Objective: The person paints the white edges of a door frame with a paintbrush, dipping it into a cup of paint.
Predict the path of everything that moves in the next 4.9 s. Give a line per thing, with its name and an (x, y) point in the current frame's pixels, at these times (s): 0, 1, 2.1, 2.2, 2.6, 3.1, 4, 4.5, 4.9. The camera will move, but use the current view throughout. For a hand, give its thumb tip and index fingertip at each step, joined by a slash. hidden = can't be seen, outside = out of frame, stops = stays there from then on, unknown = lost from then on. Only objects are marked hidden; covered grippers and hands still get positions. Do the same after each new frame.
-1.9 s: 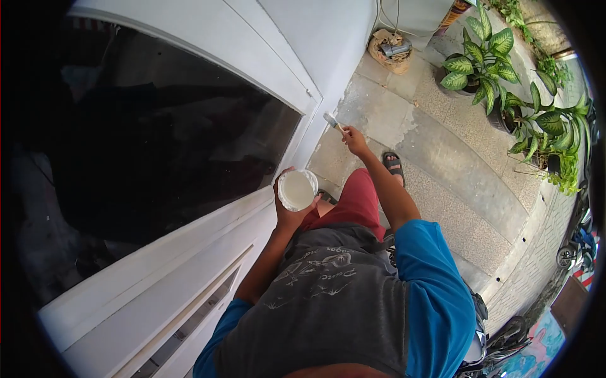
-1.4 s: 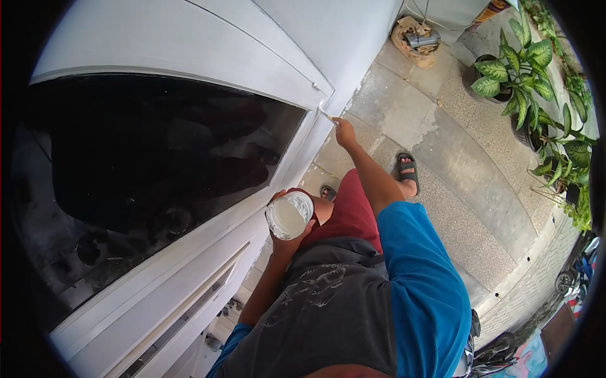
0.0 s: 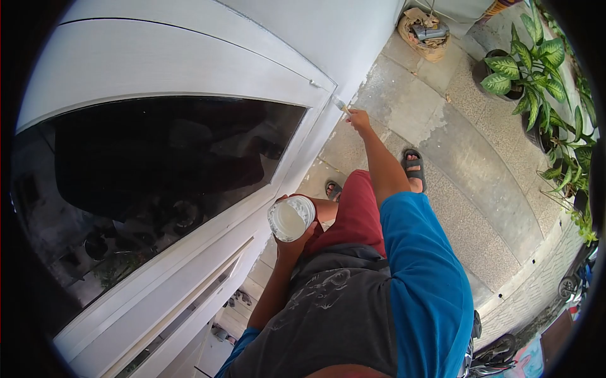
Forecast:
white plastic paint cup: (292, 218) (293, 224) (292, 229) (292, 229) (289, 227) (288, 228) (290, 233) (318, 243) (368, 288)
purple-tipped wooden paintbrush: (347, 111) (336, 103) (335, 118) (331, 115) (331, 114) (336, 108) (340, 115) (412, 143) (433, 122)
left hand: (314, 225)/(289, 201) (315, 230)/(286, 206) (314, 235)/(285, 213) (315, 233)/(286, 211) (311, 232)/(281, 211) (313, 233)/(281, 211) (320, 239)/(282, 215) (353, 249)/(297, 232) (404, 286)/(333, 279)
right hand: (346, 118)/(341, 111) (344, 114)/(336, 103) (339, 124)/(333, 117) (338, 121)/(331, 115) (338, 123)/(332, 113) (344, 118)/(337, 109) (342, 122)/(336, 112) (416, 150)/(408, 143) (440, 136)/(433, 126)

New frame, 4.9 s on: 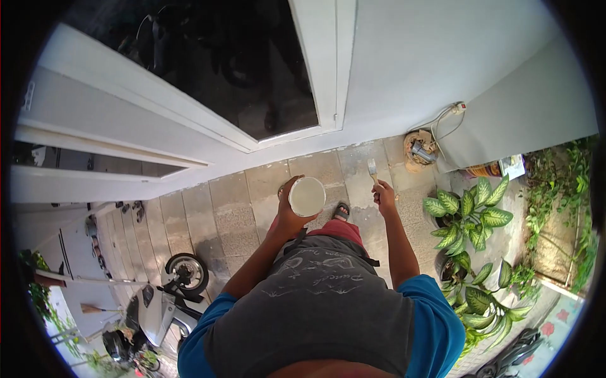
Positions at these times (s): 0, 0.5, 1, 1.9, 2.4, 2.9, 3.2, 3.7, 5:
white plastic paint cup: (307, 197) (256, 189) (284, 186) (370, 167) (390, 159) (392, 157) (388, 158) (383, 159) (369, 155)
purple-tipped wooden paintbrush: (375, 178) (334, 159) (340, 146) (391, 167) (424, 168) (432, 165) (425, 168) (421, 167) (411, 153)
left hand: (320, 211)/(299, 178) (274, 202)/(247, 177) (293, 201)/(271, 166) (383, 180)/(352, 146) (397, 181)/(373, 144) (399, 180)/(377, 143) (396, 180)/(373, 145) (393, 177)/(367, 145) (382, 172)/(356, 141)
right hand: (374, 186)/(373, 181) (340, 167)/(342, 161) (362, 136)/(372, 127) (399, 170)/(399, 158) (426, 175)/(428, 165) (433, 170)/(435, 158) (425, 166)/(427, 155) (419, 168)/(421, 155) (420, 147)/(425, 143)

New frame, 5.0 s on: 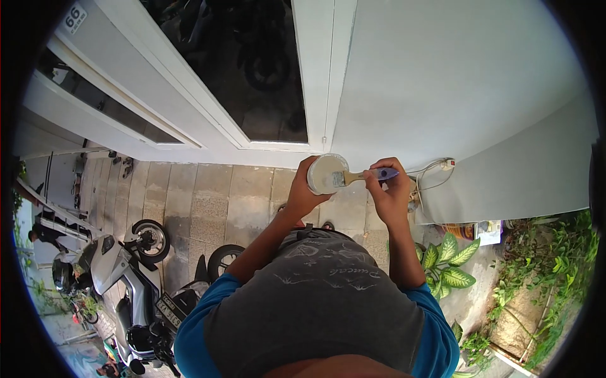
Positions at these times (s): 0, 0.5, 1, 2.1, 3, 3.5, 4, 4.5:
white plastic paint cup: (328, 174) (315, 148) (279, 118) (268, 107) (268, 109) stops
purple-tipped wooden paintbrush: (356, 177) (347, 154) (336, 116) (318, 121) (314, 69) (319, 89) (320, 123) (319, 109)
left hand: (335, 193)/(319, 158) (322, 168)/(312, 134) (282, 138)/(280, 110) (269, 124)/(272, 103) unknown
right hand: (367, 174)/(373, 171) (368, 158)/(366, 156) (346, 128)/(346, 124) (322, 124)/(322, 123) (313, 84)/(317, 80) (321, 98)/(322, 96) (322, 128)/(322, 126) (320, 116)/(321, 114)

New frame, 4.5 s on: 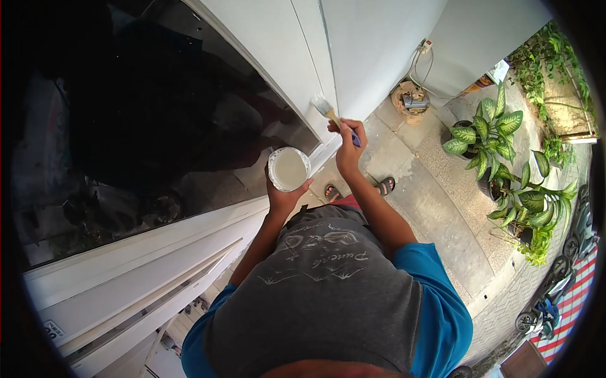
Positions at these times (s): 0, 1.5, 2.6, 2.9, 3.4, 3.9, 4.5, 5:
white plastic paint cup: (289, 168) (291, 169) (293, 169) (293, 169) (293, 168) (293, 166) (305, 167) (355, 159)
purple-tipped wooden paintbrush: (334, 118) (334, 129) (337, 125) (327, 107) (330, 115) (340, 124) (347, 131) (394, 97)
right hand: (343, 124)/(341, 121) (342, 131)/(339, 130) (344, 127)/(342, 124) (344, 119)/(340, 113) (343, 121)/(339, 118) (347, 125)/(344, 124) (356, 131)/(353, 130) (404, 96)/(398, 95)

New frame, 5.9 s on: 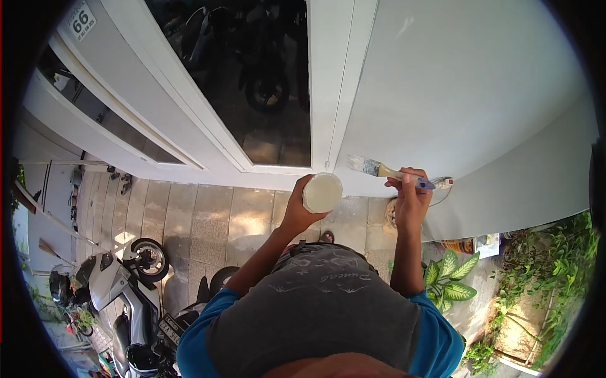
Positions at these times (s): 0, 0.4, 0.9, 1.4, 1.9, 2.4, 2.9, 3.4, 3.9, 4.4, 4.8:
white plastic paint cup: (322, 193) (309, 228) (294, 256) (304, 249) (292, 243) (236, 226) (218, 209) (244, 212) (279, 211) (298, 212) (307, 213)
purple-tipped wooden paintbrush: (388, 172) (347, 225) (322, 230) (397, 187) (376, 160) (242, 195) (203, 207) (234, 214) (282, 211) (309, 215) (323, 217)
left hand: (330, 212)/(313, 176) (319, 244)/(299, 211) (307, 270)/(283, 240) (323, 261)/(293, 233) (313, 252)/(280, 228) (249, 237)/(221, 211) (231, 221)/(207, 191) (256, 226)/(232, 194) (285, 229)/(264, 198) (304, 231)/(285, 197) (311, 232)/(294, 199)
right hand: (406, 174)/(402, 170) (360, 224)/(360, 216) (337, 225)/(336, 223) (413, 186)/(412, 186) (397, 160)/(388, 158) (255, 177)/(254, 176) (206, 215)/(201, 204) (238, 222)/(233, 210) (282, 213)/(286, 202) (309, 214)/(316, 205) (322, 217)/(330, 208)

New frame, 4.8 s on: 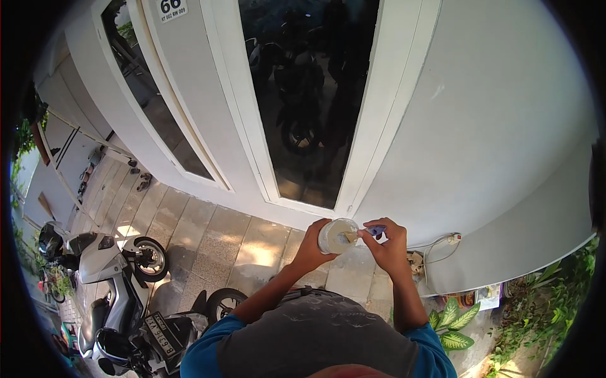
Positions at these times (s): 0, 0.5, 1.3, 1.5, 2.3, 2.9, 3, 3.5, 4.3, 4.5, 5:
white plastic paint cup: (338, 236) (334, 238) (328, 242) (314, 245) (282, 274) (329, 277) (336, 279) (362, 281) (382, 272) stops
purple-tipped wooden paintbrush: (360, 233) (363, 235) (346, 237) (328, 240) (285, 278) (344, 284) (353, 286) (382, 287) (411, 279) (411, 275) (405, 281)
right hand: (360, 232)/(366, 226) (364, 233)/(370, 228) (345, 235)/(351, 229) (326, 240)/(332, 233) (283, 281)/(286, 272) (341, 290)/(342, 280) (349, 290)/(351, 280) (379, 291)/(381, 281) (409, 284)/(414, 272) (411, 281)/(415, 270) (406, 286)/(409, 278)

